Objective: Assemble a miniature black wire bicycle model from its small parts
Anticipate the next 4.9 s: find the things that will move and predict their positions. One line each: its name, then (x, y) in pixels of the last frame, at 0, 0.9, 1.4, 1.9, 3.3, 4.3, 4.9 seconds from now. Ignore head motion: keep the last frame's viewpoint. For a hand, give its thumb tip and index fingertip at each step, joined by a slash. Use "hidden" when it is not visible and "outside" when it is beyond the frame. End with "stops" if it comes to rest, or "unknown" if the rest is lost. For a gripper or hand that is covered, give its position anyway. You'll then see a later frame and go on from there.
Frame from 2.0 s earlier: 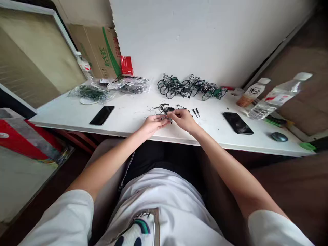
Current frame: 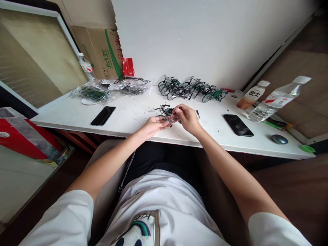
left hand: (171, 122)/(170, 119) (171, 124)/(168, 120) (170, 122)/(168, 119) (169, 119)/(167, 117) (165, 118)/(163, 115) stops
right hand: (176, 107)/(174, 113) (174, 111)/(171, 116) (173, 111)/(171, 116) (182, 103)/(177, 108) (167, 114)/(172, 121) (169, 116)/(172, 121) (166, 116)/(171, 122)

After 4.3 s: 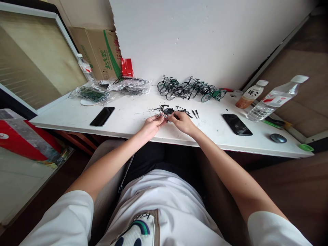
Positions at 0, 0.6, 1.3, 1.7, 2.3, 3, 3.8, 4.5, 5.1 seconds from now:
left hand: (165, 118)/(164, 115) (165, 118)/(164, 115) (166, 118)/(165, 115) (168, 118)/(166, 117) (170, 121)/(166, 122) (170, 122)/(166, 123) stops
right hand: (168, 116)/(171, 121) (165, 116)/(170, 122) (172, 111)/(173, 120) (176, 106)/(175, 108) (175, 108)/(173, 110) (171, 112)/(170, 113) (169, 112)/(167, 108) (168, 113)/(172, 115) (169, 114)/(169, 111)

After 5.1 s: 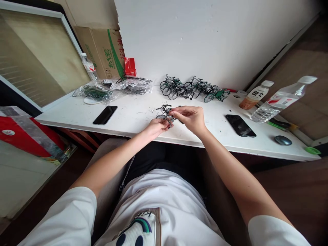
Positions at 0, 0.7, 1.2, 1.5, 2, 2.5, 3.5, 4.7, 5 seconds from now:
left hand: (172, 124)/(167, 124) (171, 124)/(166, 123) (171, 125)/(168, 123) (172, 123)/(168, 122) (172, 124)/(166, 123) (171, 124)/(167, 122) (162, 115)/(160, 113) (156, 113)/(162, 113) (157, 111)/(163, 110)
right hand: (171, 114)/(171, 111) (170, 112)/(169, 108) (170, 113)/(173, 112) (169, 114)/(171, 109) (170, 114)/(170, 108) (167, 110)/(174, 112) (168, 117)/(166, 118) (167, 111)/(167, 122) (169, 112)/(167, 117)

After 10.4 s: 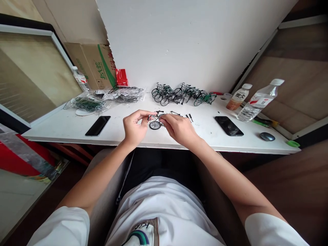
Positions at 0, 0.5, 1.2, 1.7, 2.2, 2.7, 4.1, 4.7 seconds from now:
left hand: (150, 116)/(154, 114) (150, 117)/(152, 119) (151, 114)/(152, 110) (153, 114)/(152, 111) (154, 115)/(153, 108) (151, 115)/(153, 110) (157, 117)/(155, 104) (156, 116)/(152, 106)
right hand: (162, 121)/(160, 122) (159, 123)/(158, 129) (160, 121)/(158, 122) (164, 120)/(161, 118) (164, 123)/(161, 117) (162, 122)/(160, 123) (196, 112)/(197, 115) (191, 113)/(191, 115)

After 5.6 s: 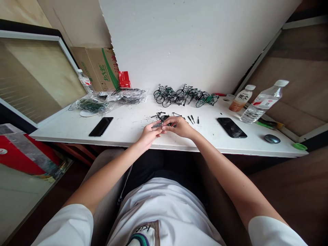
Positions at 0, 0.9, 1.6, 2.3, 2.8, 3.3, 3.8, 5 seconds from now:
miniature spoked bicycle wheel with fork: (157, 126) (157, 126) (155, 126) (153, 124) (152, 124) (152, 122) (149, 120) (140, 122)
left hand: (164, 129)/(161, 121) (153, 126)/(156, 126) (156, 129)/(155, 123) (154, 128)/(154, 123) (154, 128)/(152, 119) (154, 124)/(154, 123) (147, 121)/(148, 120) (139, 118)/(137, 115)
right hand: (162, 129)/(162, 127) (177, 115)/(176, 116) (175, 117)/(175, 119) (176, 116)/(176, 117) (176, 117)/(175, 118) (174, 118)/(174, 120) (174, 119)/(173, 120) (180, 113)/(179, 114)

